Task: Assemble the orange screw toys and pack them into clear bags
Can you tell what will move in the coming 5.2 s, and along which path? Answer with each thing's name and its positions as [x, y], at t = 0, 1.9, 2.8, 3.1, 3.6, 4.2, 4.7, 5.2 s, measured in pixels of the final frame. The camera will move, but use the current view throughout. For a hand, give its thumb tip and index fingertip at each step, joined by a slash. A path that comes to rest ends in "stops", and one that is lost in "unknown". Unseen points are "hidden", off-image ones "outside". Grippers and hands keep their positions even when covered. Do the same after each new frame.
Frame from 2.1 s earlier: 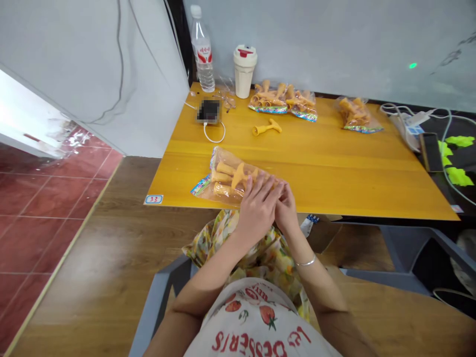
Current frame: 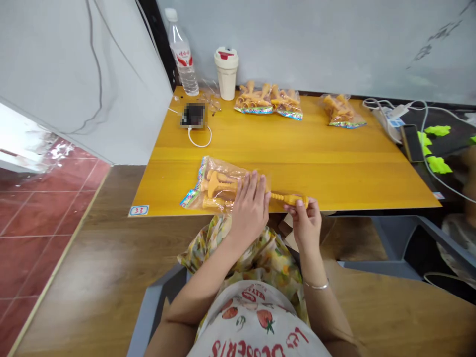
clear bag of orange screw toys: [227, 187] [221, 196] [229, 196] [231, 197] [238, 199] [252, 175] stops
left hand: [266, 196]/[265, 176] [272, 225]/[274, 193] [239, 201]/[234, 179] [238, 197]/[232, 177] [255, 184]/[244, 179] [242, 183]/[245, 169] [241, 215]/[244, 208] [235, 187]/[224, 199]

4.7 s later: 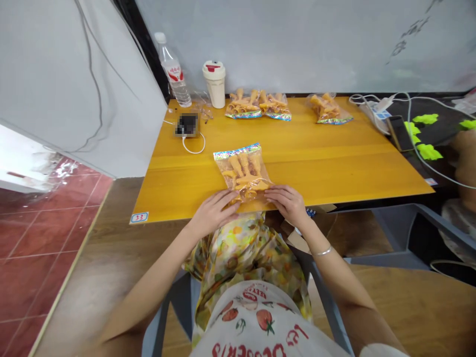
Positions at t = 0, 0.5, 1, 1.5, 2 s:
clear bag of orange screw toys: [243, 175] [244, 174] [246, 177] [261, 180] [270, 180]
left hand: [236, 214]/[239, 207] [228, 188]/[218, 200] [226, 194]/[226, 190] [237, 190]/[254, 177] [254, 166]/[243, 165]
right hand: [270, 200]/[262, 197] [262, 186]/[265, 192] [260, 187]/[268, 184] [281, 178]/[280, 171] [277, 165]/[275, 176]

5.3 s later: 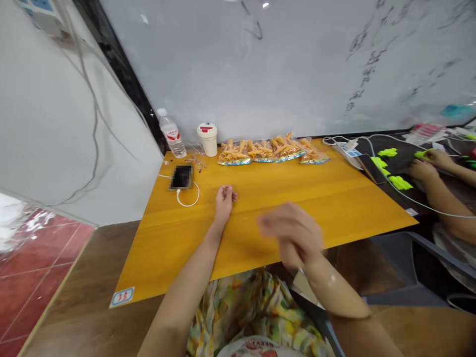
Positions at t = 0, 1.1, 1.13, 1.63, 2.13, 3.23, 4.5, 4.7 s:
clear bag with blue printed header: [261, 151] [253, 189] [253, 191] [248, 192] [240, 191] [245, 191] [243, 195] [245, 195]
left hand: [232, 186]/[231, 189] [221, 182]/[221, 185] [218, 182]/[218, 186] [225, 192]/[220, 184] [215, 189]/[210, 182] [214, 190]/[211, 182] [224, 188]/[218, 182] [222, 187]/[217, 181]

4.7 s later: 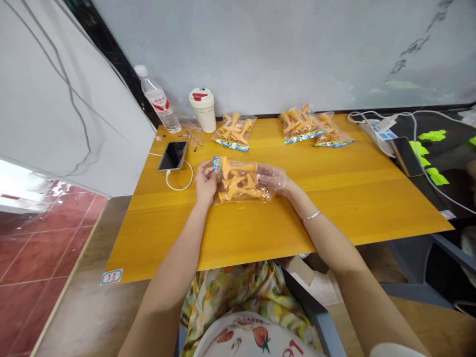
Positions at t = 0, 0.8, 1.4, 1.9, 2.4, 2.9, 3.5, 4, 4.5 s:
clear bag with blue printed header: [244, 180] [244, 180] [244, 181] [246, 182] [243, 180] [242, 182] [239, 180] [232, 180] [232, 183]
left hand: [217, 171]/[212, 163] [215, 167]/[209, 164] [218, 167]/[210, 164] [219, 166]/[212, 163] [211, 168]/[205, 162] [211, 171]/[207, 165] [208, 171]/[205, 164] stops

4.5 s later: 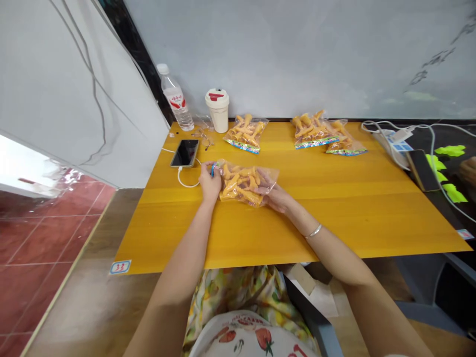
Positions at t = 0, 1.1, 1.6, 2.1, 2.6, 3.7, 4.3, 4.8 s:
clear bag with blue printed header: [242, 184] [225, 174] [245, 166] [263, 158] [280, 151] [280, 139] stops
orange screw toy: hidden hidden [248, 170] [248, 170] [248, 170] [248, 170] [249, 175] [232, 172]
left hand: [217, 169]/[214, 164] [193, 165]/[192, 157] unknown
right hand: [253, 190]/[253, 169] [267, 179]/[267, 162] [262, 180]/[262, 166] [269, 174]/[269, 163] [269, 174]/[268, 164] [270, 173]/[267, 166] [263, 181]/[261, 171] [267, 175]/[264, 167]

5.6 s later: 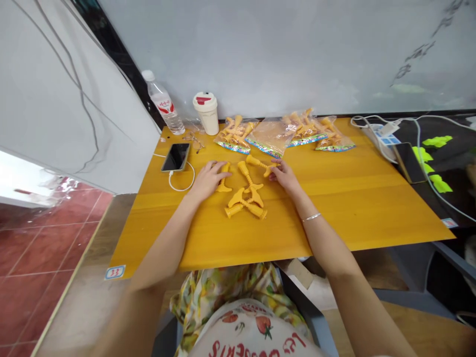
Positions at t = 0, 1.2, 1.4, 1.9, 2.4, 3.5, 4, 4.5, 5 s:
orange screw toy: [224, 179] [242, 155] [242, 154] [238, 158] stops
orange screw toy: [260, 165] [248, 171] [241, 169] [243, 169] [238, 169] stops
orange screw toy: [247, 177] [247, 177] [247, 177] [242, 182] [223, 186] stops
orange screw toy: [235, 206] [235, 206] [235, 206] [235, 206] [227, 212] [242, 220] [243, 229] [245, 216] [245, 216]
orange screw toy: [254, 208] [254, 208] [254, 208] [254, 208] [254, 208] [237, 188] [235, 210] [238, 202] [238, 202]
left hand: [219, 179]/[231, 175] [240, 166]/[238, 149] [234, 153]/[236, 147] [241, 174]/[245, 166] [231, 214]/[232, 212] [232, 223]/[239, 216] [238, 228]/[238, 208] [228, 197]/[215, 178] [218, 183]/[218, 172]
right hand: [269, 167]/[271, 161] [261, 175]/[255, 169] [259, 177]/[253, 172] [258, 178]/[251, 173] [259, 175]/[254, 173] [242, 193]/[245, 194] [236, 195]/[229, 187] [255, 171]/[259, 161] [263, 167]/[261, 159]

